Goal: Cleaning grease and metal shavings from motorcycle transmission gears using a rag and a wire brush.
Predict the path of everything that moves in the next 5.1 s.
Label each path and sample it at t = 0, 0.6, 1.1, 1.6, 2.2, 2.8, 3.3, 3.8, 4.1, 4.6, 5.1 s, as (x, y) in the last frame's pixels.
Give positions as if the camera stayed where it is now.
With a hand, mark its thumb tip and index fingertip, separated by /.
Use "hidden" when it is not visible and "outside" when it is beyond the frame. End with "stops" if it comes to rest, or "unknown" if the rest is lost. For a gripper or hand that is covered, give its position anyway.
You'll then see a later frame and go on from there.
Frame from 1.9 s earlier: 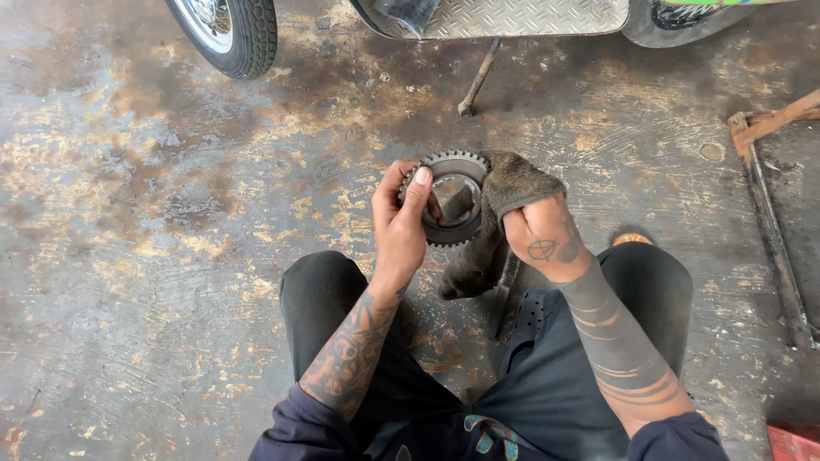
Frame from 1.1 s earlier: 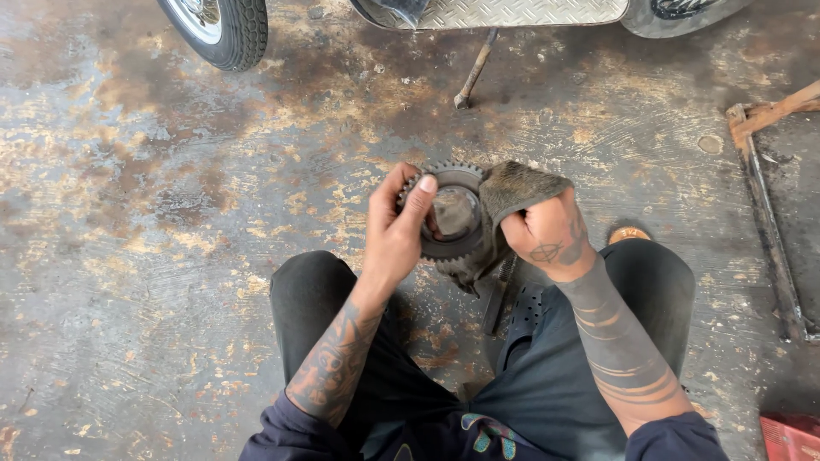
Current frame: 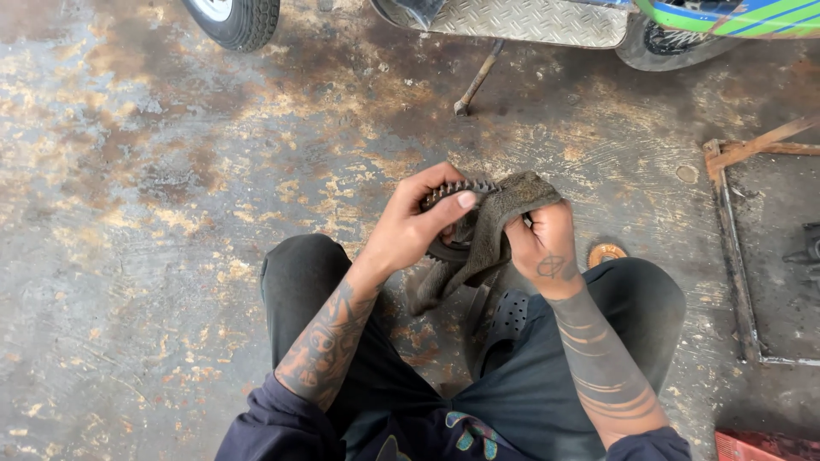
large toothed steel gear: (459, 219) (465, 195) (453, 186) (470, 202) (448, 204) (443, 196) (441, 202) (459, 219) (444, 211) (462, 175) (474, 185)
dirty olive-grey rag: (495, 227) (517, 206) (494, 214) (502, 212) (480, 218) (481, 218) (489, 216) (496, 227) (497, 220) (498, 213) (506, 223)
left hand: (467, 199)/(469, 203) (430, 175)/(444, 195) (409, 157)/(431, 178) (458, 178)/(464, 194) (442, 178)/(442, 196) (428, 159)/(436, 185) (421, 164)/(432, 191) (453, 182)/(455, 205) (408, 154)/(437, 180) (398, 169)/(423, 152) (421, 173)/(452, 159)
right hand: (499, 193)/(492, 213) (504, 199)/(500, 201) (501, 191)/(492, 200) (516, 182)/(510, 192) (494, 191)/(485, 192) (493, 188)/(490, 211) (493, 201)/(485, 201) (500, 192)/(504, 200) (496, 211)/(491, 203) (509, 197)/(506, 177) (528, 181)/(515, 190)

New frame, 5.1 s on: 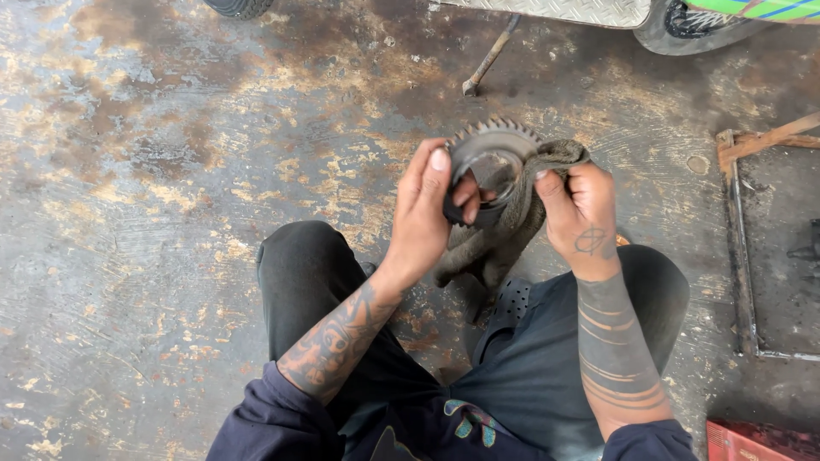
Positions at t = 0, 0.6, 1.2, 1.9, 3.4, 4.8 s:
large toothed steel gear: (491, 170) (497, 182) (475, 187) (459, 168) (489, 184) (445, 175)
dirty olive-grey rag: (519, 211) (531, 197) (514, 196) (497, 197) (542, 183) (549, 183)
left hand: (435, 155)/(468, 141) (455, 156)/(481, 155) (440, 150)/(468, 159) (405, 139)/(430, 137) (492, 192)/(495, 194) (390, 155)/(410, 157)
right hand: (545, 168)/(530, 177) (549, 179)/(545, 156) (519, 187)/(512, 175) (497, 201)/(500, 169) (505, 192)/(538, 215) (612, 163)/(617, 170)

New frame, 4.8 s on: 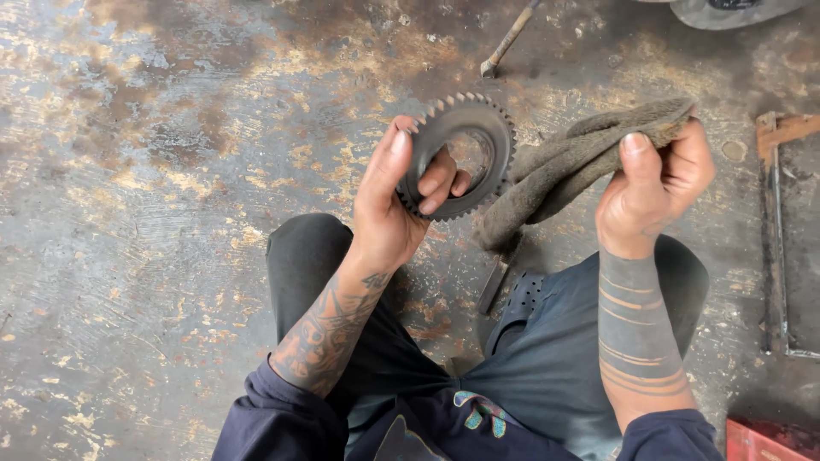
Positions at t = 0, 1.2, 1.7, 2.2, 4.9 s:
large toothed steel gear: (457, 156) (438, 172) (438, 193) (491, 178) (508, 214)
dirty olive-grey rag: (570, 164) (461, 249) (462, 250) (492, 229) (713, 241)
left hand: (400, 136)/(421, 138) (383, 119)/(433, 132) (390, 127)/(434, 170) (442, 183)/(471, 184) (593, 288)/(581, 226)
right hand: (639, 141)/(645, 148) (469, 198)/(476, 192) (474, 218)/(474, 198) (521, 175)/(517, 154) outside

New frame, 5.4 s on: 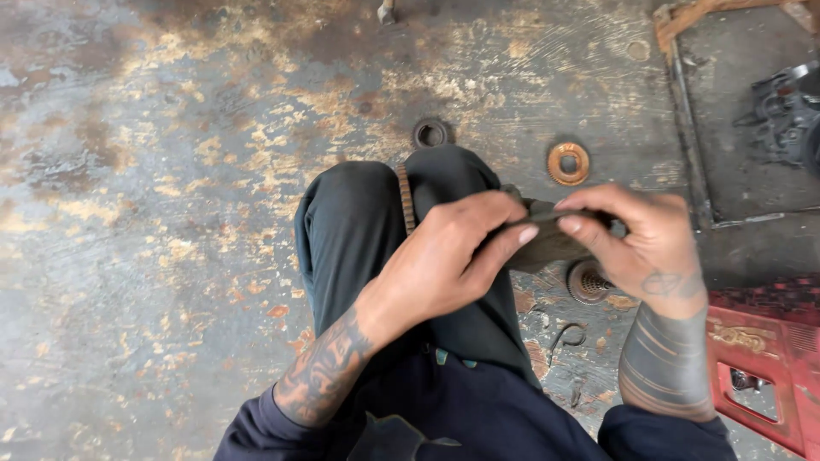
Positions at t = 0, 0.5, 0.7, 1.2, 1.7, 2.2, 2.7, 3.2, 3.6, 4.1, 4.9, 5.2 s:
large toothed steel gear: (406, 197) (406, 197) (406, 197) (406, 197) (406, 197) (406, 197) (406, 197) (417, 181) (425, 186) stops
dirty olive-grey rag: (545, 234) (449, 270) (447, 264) (449, 263) (458, 261) (456, 257) (437, 258) (445, 258) (450, 266) stops
left hand: (528, 235)/(524, 224) (417, 264)/(421, 272) (418, 249)/(421, 259) (421, 241)/(422, 255) (428, 234)/(428, 248) (424, 224)/(423, 229) (402, 226)/(399, 232) (417, 223)/(416, 223) (435, 240)/(427, 238) (427, 231)/(422, 240) stops
right hand: (561, 227)/(568, 203) (462, 254)/(456, 266) (460, 243)/(455, 257) (462, 236)/(458, 255) (468, 233)/(468, 252) (463, 231)/(462, 250) (436, 231)/(442, 253) (443, 226)/(449, 245) (446, 235)/(451, 251) (448, 236)/(454, 252) (446, 236)/(450, 248) (450, 242)/(451, 255)

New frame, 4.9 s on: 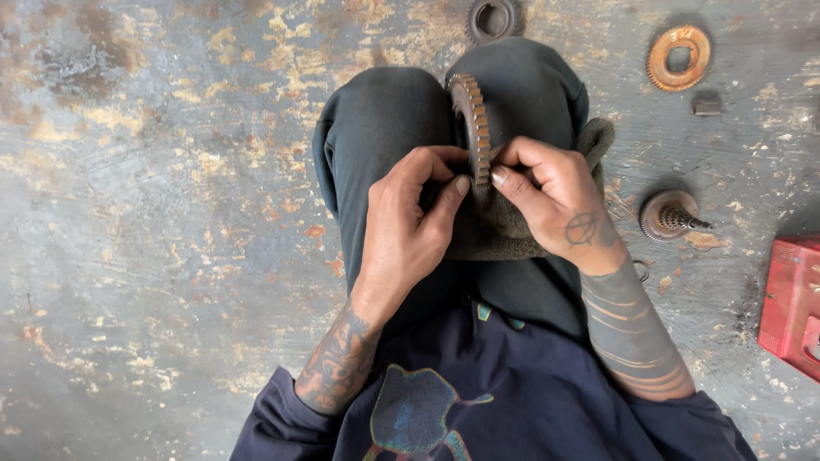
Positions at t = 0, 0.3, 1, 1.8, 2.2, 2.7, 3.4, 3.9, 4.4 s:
dirty olive-grey rag: (493, 227) (494, 224) (496, 231) (497, 232) (501, 241) (501, 239) (508, 230) (496, 228) (498, 225)
left hand: (462, 181)/(453, 192) (462, 173)/(457, 186) (461, 180)/(451, 193) (461, 177)/(455, 192) (466, 233)/(452, 236) (469, 221)/(455, 227) (480, 187)/(466, 194) (468, 185)/(455, 194) (458, 171)/(451, 185)
right hand: (495, 177)/(499, 192) (499, 185)/(498, 200) (493, 185)/(497, 198) (496, 186)/(496, 202) (506, 213)/(503, 219) (515, 208)/(507, 211) (512, 175)/(510, 188) (497, 175)/(496, 187) (489, 184)/(498, 198)

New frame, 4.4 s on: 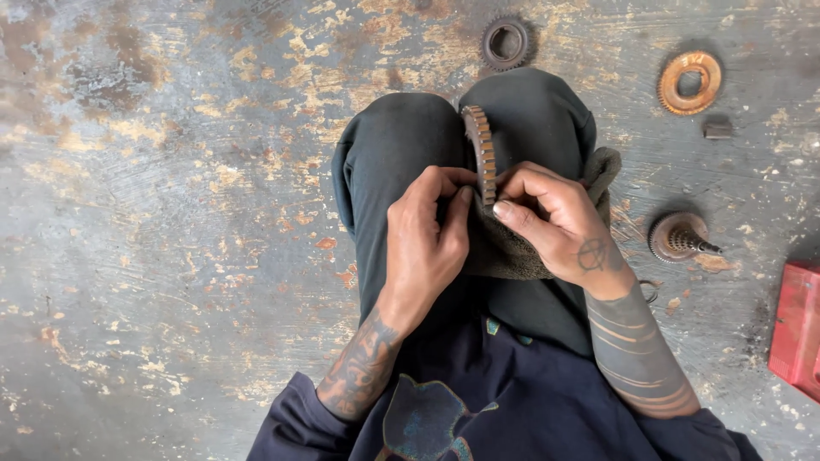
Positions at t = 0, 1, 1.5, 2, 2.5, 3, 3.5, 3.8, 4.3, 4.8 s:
large toothed steel gear: (479, 155) (480, 151) (479, 154) (483, 155) (485, 155) (486, 166) (489, 162) (483, 167) (451, 220) (431, 240)
dirty olive-grey rag: (505, 247) (504, 244) (500, 243) (500, 245) (506, 242) (510, 271) (507, 262) (505, 261) (535, 246) (539, 240)
left hand: (467, 195)/(461, 208) (469, 191)/(462, 204) (472, 197)/(461, 206) (477, 193)/(468, 203) (488, 197)/(474, 197) (471, 276)/(465, 263) (487, 216)/(481, 90) (487, 220)/(478, 98) (505, 296)/(446, 80) (486, 327)/(425, 96)
right hand: (497, 207)/(505, 220) (501, 201)/(502, 212) (497, 190)/(500, 196) (500, 177)/(503, 188) (505, 166)/(503, 173) (531, 251)/(527, 254) (552, 264)/(547, 259) (551, 257)/(547, 254) (566, 227)/(557, 218) (564, 219)/(555, 210)

